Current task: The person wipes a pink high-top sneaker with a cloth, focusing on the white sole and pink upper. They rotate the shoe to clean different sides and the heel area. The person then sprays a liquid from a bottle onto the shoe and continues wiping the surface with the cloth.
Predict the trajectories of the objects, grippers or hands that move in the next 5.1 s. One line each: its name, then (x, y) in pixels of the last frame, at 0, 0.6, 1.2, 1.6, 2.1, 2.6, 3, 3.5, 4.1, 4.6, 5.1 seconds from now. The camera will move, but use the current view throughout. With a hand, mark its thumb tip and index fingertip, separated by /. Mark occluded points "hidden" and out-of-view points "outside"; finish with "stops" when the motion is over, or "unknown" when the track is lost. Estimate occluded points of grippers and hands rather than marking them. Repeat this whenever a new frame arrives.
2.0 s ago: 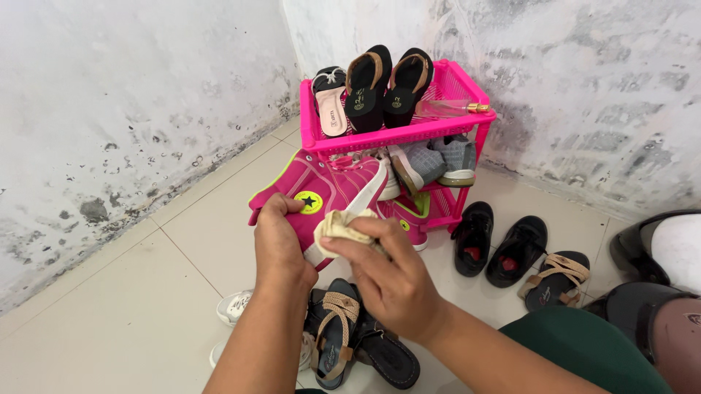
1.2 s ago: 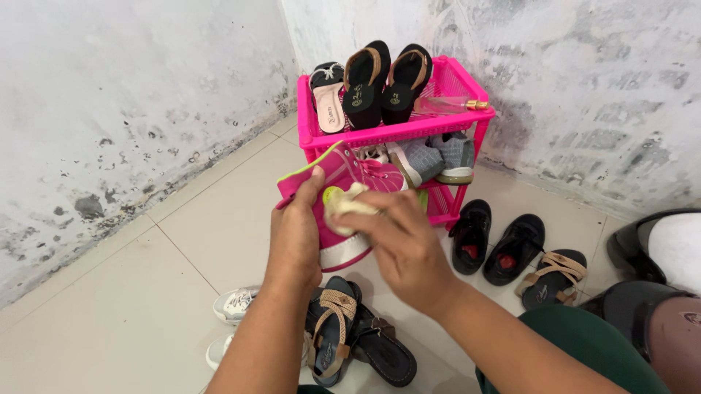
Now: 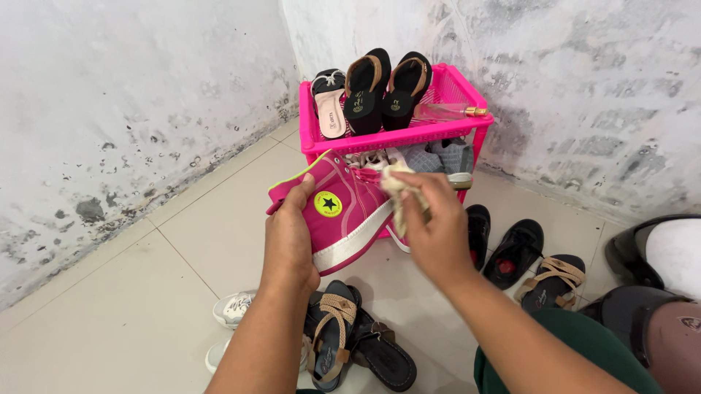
pink high-top sneaker: (340, 208) (348, 208) (329, 206) (318, 202) (313, 202) (327, 201) (333, 204) (332, 202) (355, 209) (361, 206) (334, 205)
pale yellow cloth: (401, 192) (419, 181) (356, 231) (341, 251) (377, 226) (365, 217) (429, 175) (372, 208) (446, 154) (442, 212) (369, 272)
left hand: (307, 177)/(322, 180) (316, 179)/(332, 180) (302, 180)/(320, 181) (274, 190)/(307, 180) (259, 196)/(286, 181) (283, 194)/(309, 179) (280, 189)/(306, 176) (287, 185)/(313, 173) (303, 180)/(324, 173) (303, 179)/(325, 175) (290, 186)/(311, 178)
right hand: (404, 195)/(395, 175) (417, 188)/(410, 173) (358, 253)/(345, 230) (347, 281)/(330, 261) (377, 240)/(371, 218) (373, 237)/(350, 212) (433, 185)/(423, 159) (384, 231)/(355, 210) (461, 174)/(444, 154) (449, 186)/(439, 170) (379, 238)/(365, 231)

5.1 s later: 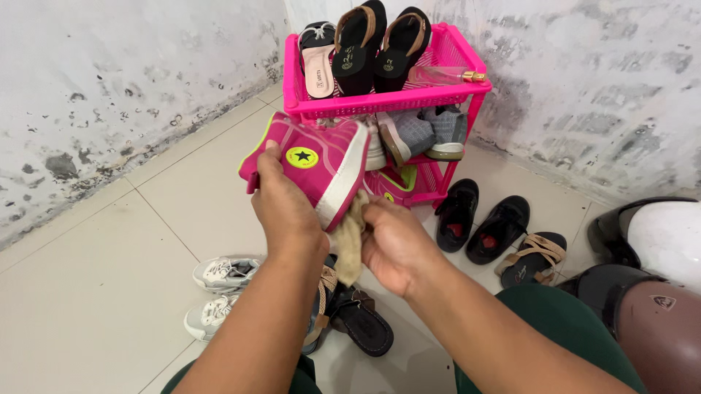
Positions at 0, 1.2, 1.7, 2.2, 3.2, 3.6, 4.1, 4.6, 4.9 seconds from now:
pink high-top sneaker: (315, 167) (376, 123) (320, 142) (301, 156) (289, 157) (280, 154) (296, 163) (283, 165) (281, 168)
pale yellow cloth: (350, 239) (436, 187) (440, 174) (340, 159) (355, 165) (326, 147) (375, 151) (365, 178) (334, 166)
left hand: (267, 143)/(291, 137) (297, 134)/(272, 178) (285, 131)/(272, 150) (288, 141)/(254, 162) (285, 143)/(239, 152) (296, 144)/(246, 146) (302, 148)/(250, 149) (274, 143)/(230, 172) (266, 145)/(243, 195)
right hand: (362, 205)/(348, 196) (439, 139)/(427, 120) (435, 139)/(442, 138) (349, 194)/(323, 155) (368, 192)/(353, 165) (336, 189)/(323, 148) (381, 177)/(371, 146) (369, 196)/(360, 172) (342, 200)/(332, 172)

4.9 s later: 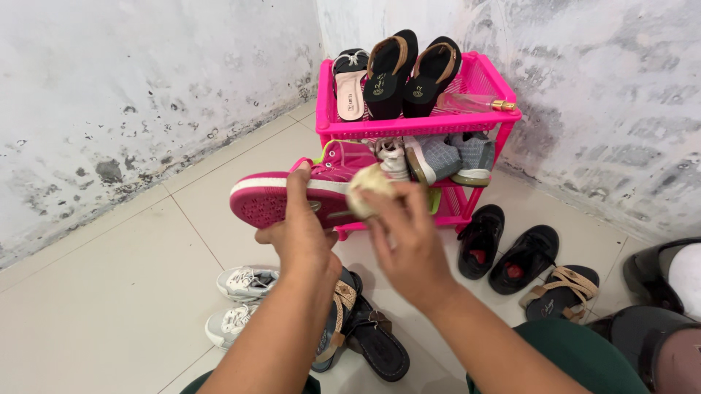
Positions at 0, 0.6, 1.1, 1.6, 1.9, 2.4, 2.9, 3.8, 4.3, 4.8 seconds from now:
pink high-top sneaker: (318, 188) (329, 185) (315, 184) (323, 181) (321, 182) (321, 182) (334, 198) (341, 193) (337, 191) (324, 182)
pale yellow cloth: (370, 190) (432, 176) (390, 179) (352, 190) (391, 181) (355, 189) (407, 181) (381, 185) (393, 183) (417, 219)
left hand: (307, 166)/(278, 211) (304, 167)/(279, 215) (298, 163)/(278, 211) (309, 164)/(282, 206) (311, 167)/(285, 206) (315, 168)/(282, 205) (336, 176)/(286, 195) (362, 179)/(309, 177) (343, 174)/(290, 177) (319, 164)/(271, 172)
right hand: (375, 223)/(368, 196) (431, 193)/(432, 167) (399, 212)/(383, 179) (363, 225)/(339, 193) (395, 211)/(376, 176) (375, 218)/(359, 184) (415, 197)/(409, 166) (395, 205)/(377, 179) (406, 203)/(388, 172) (418, 226)/(409, 198)

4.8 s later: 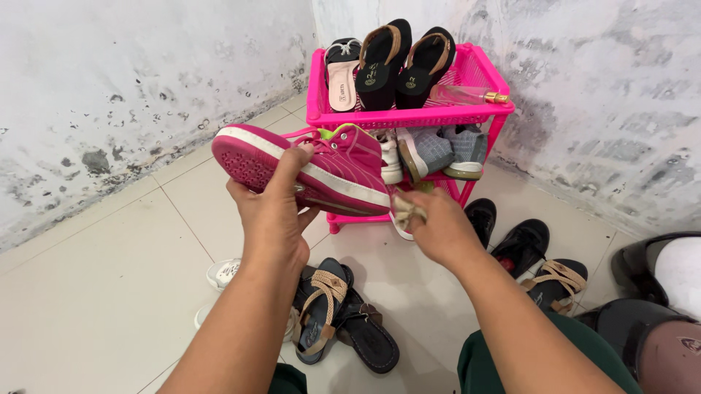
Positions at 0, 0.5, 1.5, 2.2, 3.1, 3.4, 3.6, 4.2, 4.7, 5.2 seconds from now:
pink high-top sneaker: (312, 170) (317, 177) (364, 202) (349, 196) (329, 184) (336, 189) (329, 186) (314, 171) (309, 164) (310, 159)
pale yellow cloth: (407, 209) (385, 202) (397, 154) (389, 204) (402, 213) (396, 170) (387, 186) (360, 187) (379, 170) (424, 190)
left hand: (306, 150)/(258, 160) (325, 159)/(275, 159) (389, 215)/(339, 160) (380, 202)/(331, 154) (339, 165)/(290, 155) (346, 170)/(300, 156) (338, 165)/(292, 155) (313, 149)/(264, 174) (286, 140)/(261, 192) (260, 140)/(269, 194)
right hand: (409, 216)/(400, 188) (391, 215)/(377, 187) (412, 182)/(399, 146) (389, 206)/(375, 176) (408, 233)/(392, 207) (405, 197)/(387, 166) (401, 207)/(376, 182) (365, 218)/(343, 183) (385, 201)/(380, 167) (423, 186)/(434, 169)

